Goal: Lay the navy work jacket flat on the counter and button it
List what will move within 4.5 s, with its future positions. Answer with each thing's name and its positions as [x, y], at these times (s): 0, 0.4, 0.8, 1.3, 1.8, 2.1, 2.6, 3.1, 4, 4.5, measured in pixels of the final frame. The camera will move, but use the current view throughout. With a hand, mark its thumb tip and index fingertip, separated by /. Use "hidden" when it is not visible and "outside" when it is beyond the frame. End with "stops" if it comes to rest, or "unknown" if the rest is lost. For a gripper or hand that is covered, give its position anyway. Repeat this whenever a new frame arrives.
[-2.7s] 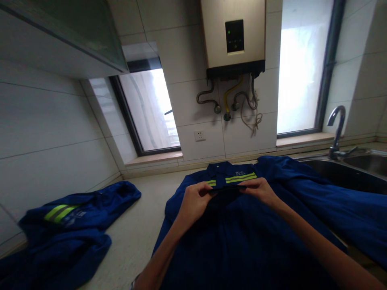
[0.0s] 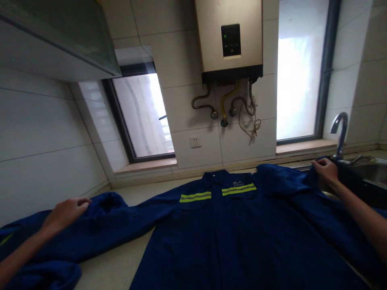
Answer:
navy work jacket with reflective stripes: [225, 238] [226, 245] [227, 255] [224, 248] [223, 260] stops
left hand: [90, 203]/[93, 205] [158, 206]/[163, 204] [200, 215]/[201, 211] [207, 209]/[210, 207] [228, 210]/[232, 209] [237, 224]/[241, 223] [236, 228]/[242, 229] [239, 245]/[242, 223] [239, 241]/[241, 227] [238, 220]/[236, 210]

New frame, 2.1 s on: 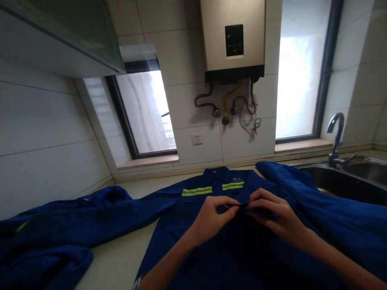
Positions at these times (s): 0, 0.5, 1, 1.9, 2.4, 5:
left hand: [238, 209]/[241, 208] [237, 211]/[242, 212] [240, 225]/[243, 207] [240, 223]/[242, 211] [239, 207]/[236, 198] [176, 182]/[183, 188]
right hand: [254, 215]/[249, 212] [254, 219]/[245, 214] [261, 226]/[256, 225] [255, 219]/[251, 218] [250, 200]/[247, 193] unknown

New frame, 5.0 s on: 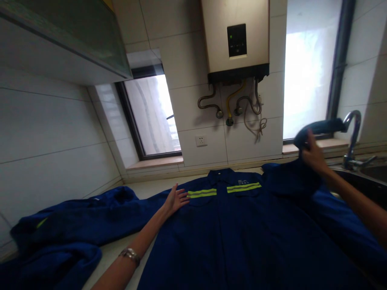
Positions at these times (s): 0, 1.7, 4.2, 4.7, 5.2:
navy work jacket with reflective stripes: hidden [232, 235] [235, 255] stops

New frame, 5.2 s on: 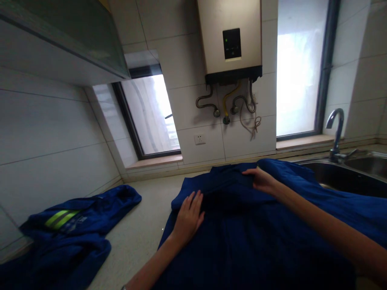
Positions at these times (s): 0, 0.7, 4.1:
navy work jacket with reflective stripes: [235, 234] [233, 231] [231, 251]
left hand: [202, 212]/[204, 196] [175, 210]/[180, 205] [159, 190]/[152, 193]
right hand: [243, 174]/[241, 175] [275, 206]/[273, 196] [307, 184]/[298, 182]

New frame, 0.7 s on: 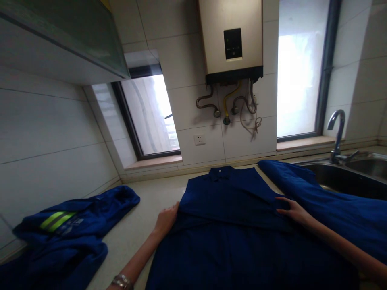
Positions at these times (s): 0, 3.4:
navy work jacket with reflective stripes: [233, 234] [232, 256]
left hand: [174, 212]/[179, 206] [157, 192]/[151, 195]
right hand: [276, 209]/[274, 199] [310, 186]/[300, 185]

